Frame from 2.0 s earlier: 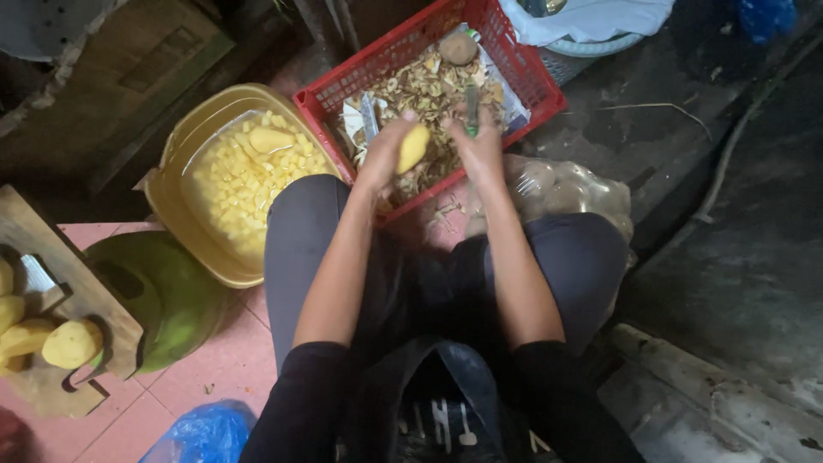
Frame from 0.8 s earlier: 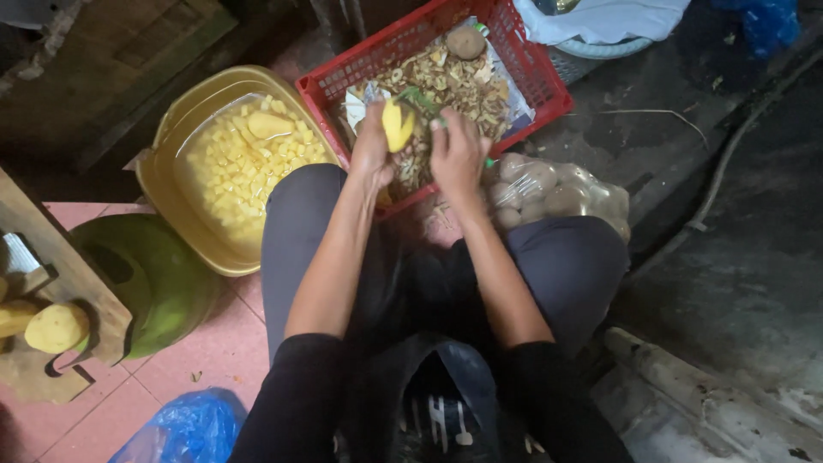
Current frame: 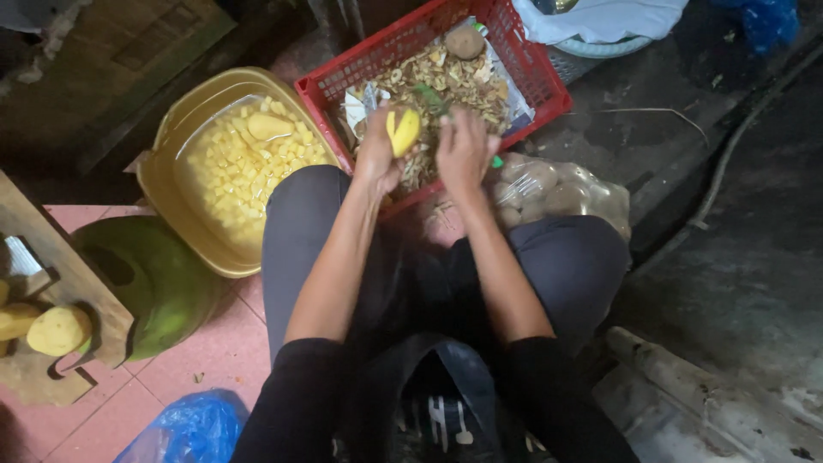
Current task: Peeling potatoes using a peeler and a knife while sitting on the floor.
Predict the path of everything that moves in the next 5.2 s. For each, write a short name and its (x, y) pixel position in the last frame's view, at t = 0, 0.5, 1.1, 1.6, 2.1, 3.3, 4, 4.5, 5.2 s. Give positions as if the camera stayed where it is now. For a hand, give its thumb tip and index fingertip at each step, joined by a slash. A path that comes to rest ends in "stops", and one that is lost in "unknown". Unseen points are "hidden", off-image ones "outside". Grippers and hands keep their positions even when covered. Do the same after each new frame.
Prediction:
yellow peeled potato: (403, 130) (403, 125) (399, 121) (396, 116) (402, 127) (411, 116) (409, 120) stops
left hand: (382, 101)/(407, 114) (381, 98)/(402, 105) (378, 98)/(408, 104) (366, 91)/(403, 101) (382, 96)/(412, 109) (424, 145)/(409, 94) (415, 145)/(403, 98) (420, 143)/(403, 103) (414, 147)/(406, 104)
right hand: (442, 123)/(446, 113) (448, 122)/(454, 114) (448, 126)/(455, 117) (447, 127)/(454, 117) (440, 126)/(446, 118) (452, 123)/(459, 112) (456, 125)/(463, 118) (457, 126)/(463, 115) (442, 134)/(446, 124)

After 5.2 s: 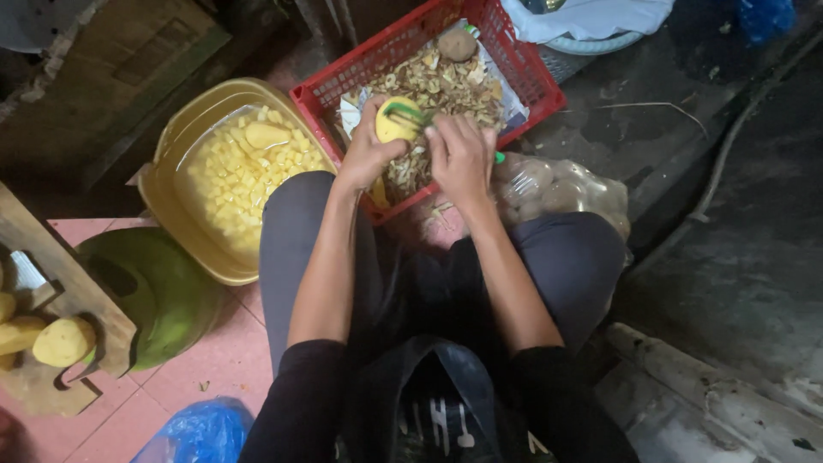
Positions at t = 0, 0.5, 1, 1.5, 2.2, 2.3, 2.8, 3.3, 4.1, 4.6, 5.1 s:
yellow peeled potato: (397, 121) (390, 121) (392, 125) (389, 125) (406, 124) (400, 129) outside outside hidden hidden hidden
brown-skinned potato: (457, 45) (457, 45) (457, 45) (457, 45) (457, 45) (457, 45) (457, 45) (457, 45) (457, 45) (472, 64) (474, 47)
green vegetable peeler: (438, 131) (462, 110) (452, 117) (463, 117) (434, 135) (452, 124) (493, 120) (493, 122) (564, 70) (623, 68) (578, 38)
left hand: (407, 146)/(397, 103) (367, 101)/(396, 100) (367, 99)/(381, 103) (362, 99)/(378, 109) (380, 105)/(398, 115) (367, 100)/(403, 111) (2, 235)/outside outside (403, 86)/(404, 67) (480, 63)/(475, 46) (475, 38)/(465, 31)
right hand: (433, 131)/(437, 121) (462, 117)/(462, 111) (449, 119)/(456, 108) (447, 122)/(454, 112) (416, 128)/(423, 104) (426, 117)/(428, 109) (468, 114)/(469, 113) (471, 114)/(470, 117) (548, 72)/(556, 57) (605, 64)/(618, 55) (575, 44)/(581, 36)

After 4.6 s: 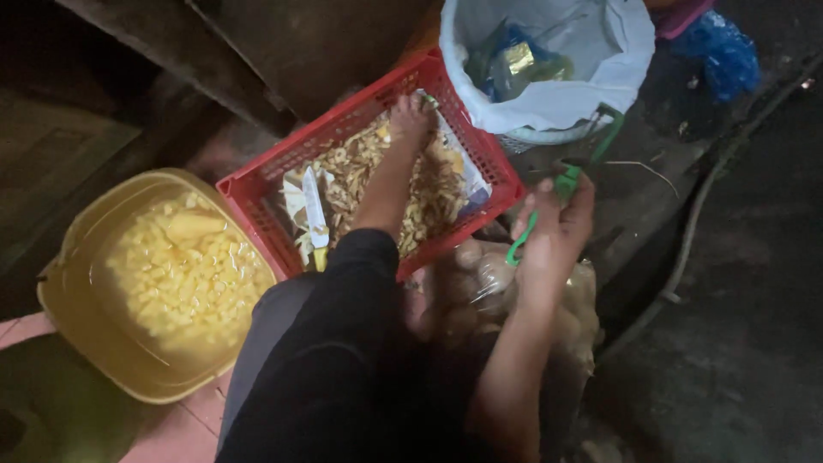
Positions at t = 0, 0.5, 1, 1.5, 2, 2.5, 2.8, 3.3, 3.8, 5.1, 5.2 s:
brown-skinned potato: (422, 116) (415, 117) (300, 207) (328, 228) (319, 233) (310, 233) (312, 241) (308, 228) (311, 234) (305, 235) (303, 235)
green vegetable peeler: (566, 184) (516, 142) (356, 236) (353, 251) (360, 248) (345, 247) (391, 213) (378, 219) (370, 234) (350, 230) (346, 239)
left hand: (429, 116)/(423, 98) (412, 113)/(403, 101) (261, 190)/(312, 200) (299, 209)/(337, 226) (288, 214)/(332, 222) (278, 218)/(320, 222) (280, 225)/(326, 233) (273, 215)/(310, 212) (278, 217)/(313, 214) (264, 220)/(283, 216) (262, 221)/(284, 217)
right hand: (545, 181)/(559, 166) (512, 152)/(519, 137) (351, 244)/(357, 229) (346, 257)/(352, 246) (359, 249)/(367, 237) (343, 252)/(351, 238) (378, 224)/(384, 212) (369, 229)/(375, 217) (364, 237)/(370, 227) (350, 244)/(357, 225) (342, 249)/(349, 231)

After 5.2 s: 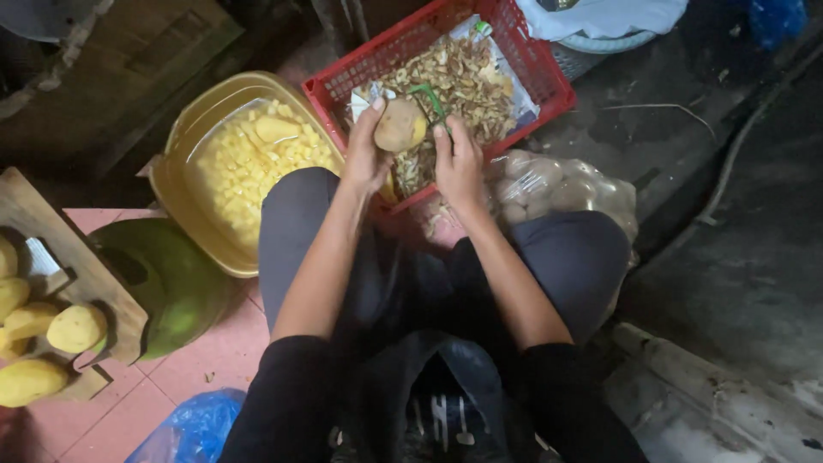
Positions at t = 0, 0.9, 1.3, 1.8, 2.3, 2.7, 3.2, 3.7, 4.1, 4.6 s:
green vegetable peeler: (444, 121) (470, 112) (431, 138) (433, 140) (432, 137) (465, 110) (432, 133) (446, 125) (460, 107) (434, 137)
right hand: (440, 128)/(446, 116) (459, 119)/(462, 115) (430, 135)/(436, 126) (434, 137)/(440, 126) (423, 138)/(428, 130) (459, 117)/(464, 108) (433, 137)/(444, 124) (445, 127)/(457, 130) (454, 119)/(465, 129) (432, 139)/(443, 143)

